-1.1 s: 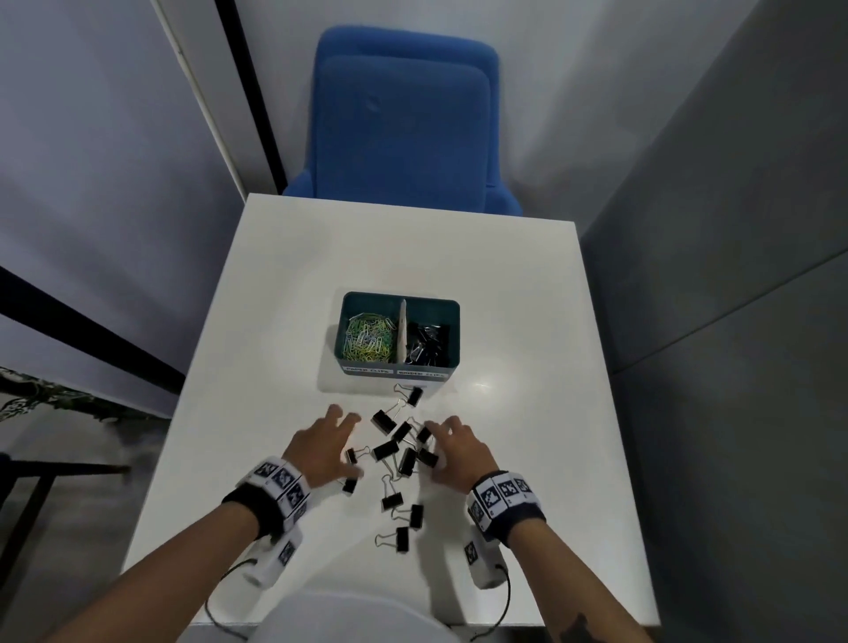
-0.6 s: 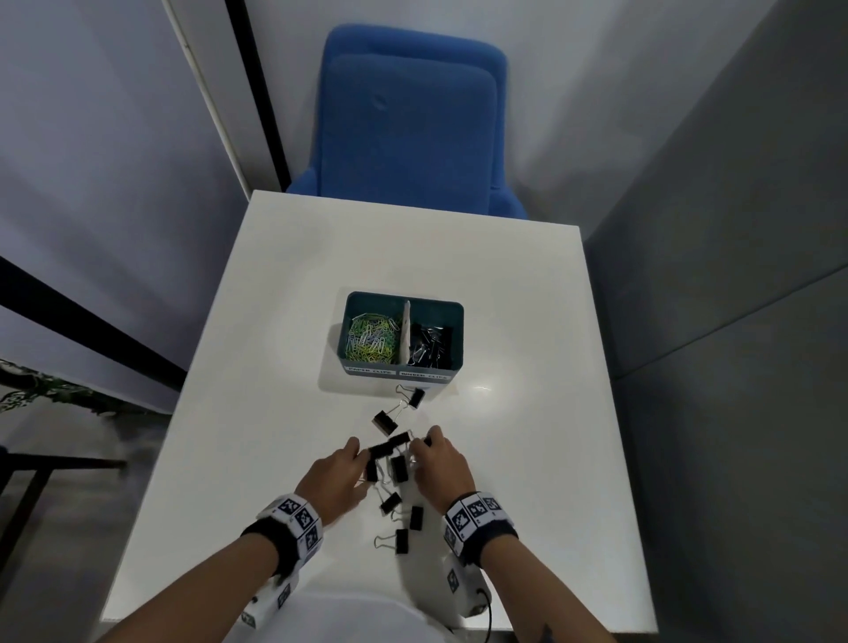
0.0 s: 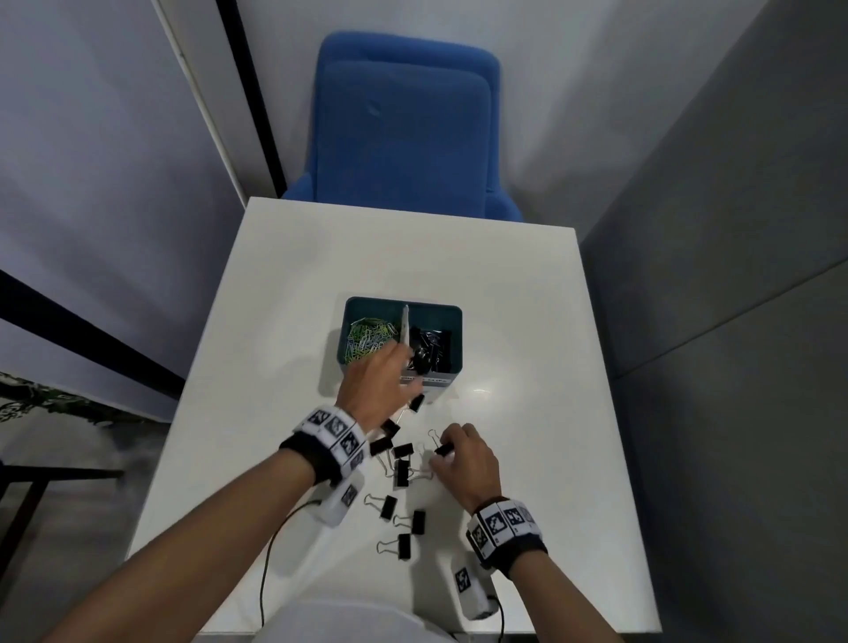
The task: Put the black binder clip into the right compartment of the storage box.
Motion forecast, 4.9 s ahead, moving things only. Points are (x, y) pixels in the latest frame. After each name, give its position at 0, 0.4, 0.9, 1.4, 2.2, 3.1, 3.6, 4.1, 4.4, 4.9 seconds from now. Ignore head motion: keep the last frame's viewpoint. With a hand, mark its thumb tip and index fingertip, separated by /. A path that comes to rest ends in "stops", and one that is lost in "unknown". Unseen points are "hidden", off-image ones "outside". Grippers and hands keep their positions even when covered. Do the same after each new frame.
black binder clip: (416, 402) (416, 402) (416, 402) (440, 428) (455, 352) hidden hidden hidden hidden hidden
black binder clip: (403, 451) (403, 451) (403, 451) (403, 451) (403, 451) (401, 462) (413, 435) stops
black binder clip: (444, 449) (448, 340) hidden hidden hidden hidden hidden hidden hidden hidden
black binder clip: (401, 473) (401, 473) (401, 473) (401, 473) (401, 473) (405, 480) (404, 449) stops
black binder clip: (442, 474) (442, 474) (442, 474) (442, 474) (442, 474) (431, 473) (426, 473) (434, 484) (448, 396) hidden
black binder clip: hidden hidden hidden hidden (357, 488) (365, 474) (369, 467) (418, 349) hidden hidden
black binder clip: (388, 506) (388, 506) (388, 506) (388, 506) (388, 506) (385, 493) (380, 482) stops
black binder clip: (417, 522) (417, 522) (417, 522) (417, 522) (417, 522) (396, 508) (408, 480) stops
left hand: (421, 377)/(413, 359) (399, 409)/(399, 407) (355, 500)/(388, 470) (362, 491)/(380, 467) (393, 412)/(394, 399) (362, 518)/(374, 480) (366, 481)/(369, 457) (432, 367)/(423, 326) (386, 421)/(389, 407) (352, 508)/(357, 465)
right hand: (434, 455)/(443, 444) (439, 345)/(448, 332) (413, 462)/(399, 423) (446, 448)/(444, 424) (442, 361)/(453, 347) (400, 523)/(413, 467) (422, 483)/(425, 474) (433, 494)/(435, 484) (439, 404)/(442, 389) (427, 528)/(414, 445)

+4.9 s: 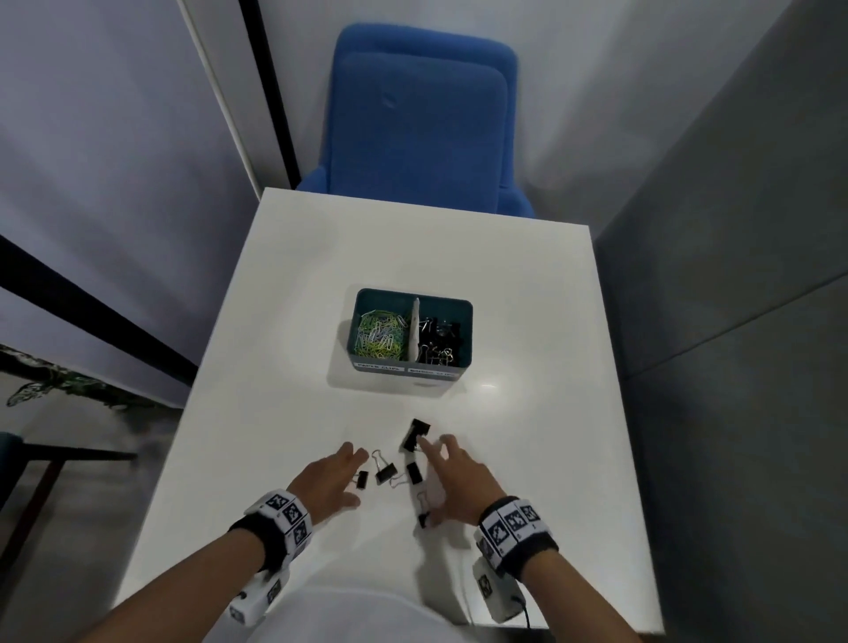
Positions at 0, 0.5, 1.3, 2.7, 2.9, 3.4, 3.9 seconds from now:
black binder clip: (411, 440) (413, 442) (415, 408) hidden hidden hidden hidden
black binder clip: (362, 479) (362, 479) (362, 479) hidden hidden (432, 380) hidden
black binder clip: (413, 472) (417, 474) (431, 463) hidden (436, 490) (440, 469) (467, 397)
left hand: (358, 497)/(364, 455) (382, 485)/(397, 453) (416, 417)/(408, 407) (365, 515)/(376, 501) (363, 527)/(374, 505) (436, 384)/(434, 379) (411, 399)/(413, 400)
right hand: (431, 520)/(421, 437) (416, 485)/(409, 442) (434, 467)/(435, 451) (449, 524)/(436, 490) (434, 495)/(434, 479) (427, 495)/(439, 463) (459, 404)/(462, 397)

